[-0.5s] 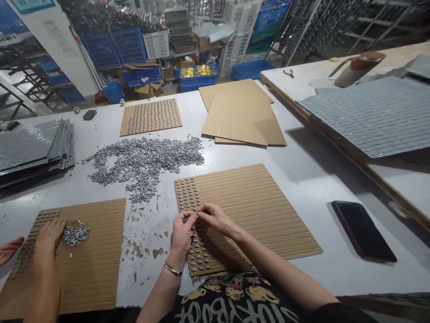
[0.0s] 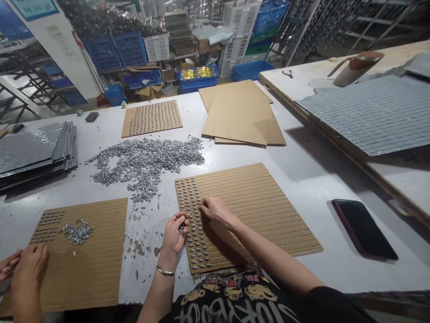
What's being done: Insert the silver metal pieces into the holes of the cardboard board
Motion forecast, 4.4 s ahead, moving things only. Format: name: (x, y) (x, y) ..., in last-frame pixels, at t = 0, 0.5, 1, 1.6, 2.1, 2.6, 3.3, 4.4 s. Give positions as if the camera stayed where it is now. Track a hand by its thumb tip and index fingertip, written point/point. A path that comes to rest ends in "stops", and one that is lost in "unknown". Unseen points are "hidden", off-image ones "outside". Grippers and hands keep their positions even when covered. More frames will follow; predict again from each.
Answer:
handful of small silver metal pieces: (181, 228) (189, 230) (182, 230) (195, 234) (182, 230) (191, 238) (200, 241) (184, 234)
left hand: (186, 217)/(184, 215) (195, 220)/(193, 220) (187, 218)/(185, 217) (197, 221)/(198, 223) (182, 217)/(183, 221) (190, 222)/(197, 223) (198, 221)/(208, 225) (184, 222)/(183, 224)
right hand: (203, 205)/(202, 209) (198, 218)/(196, 220) (203, 210)/(203, 213) (204, 216)/(204, 218) (204, 214)/(204, 218) (202, 225)/(197, 226) (201, 230)/(202, 233) (208, 218)/(209, 222)

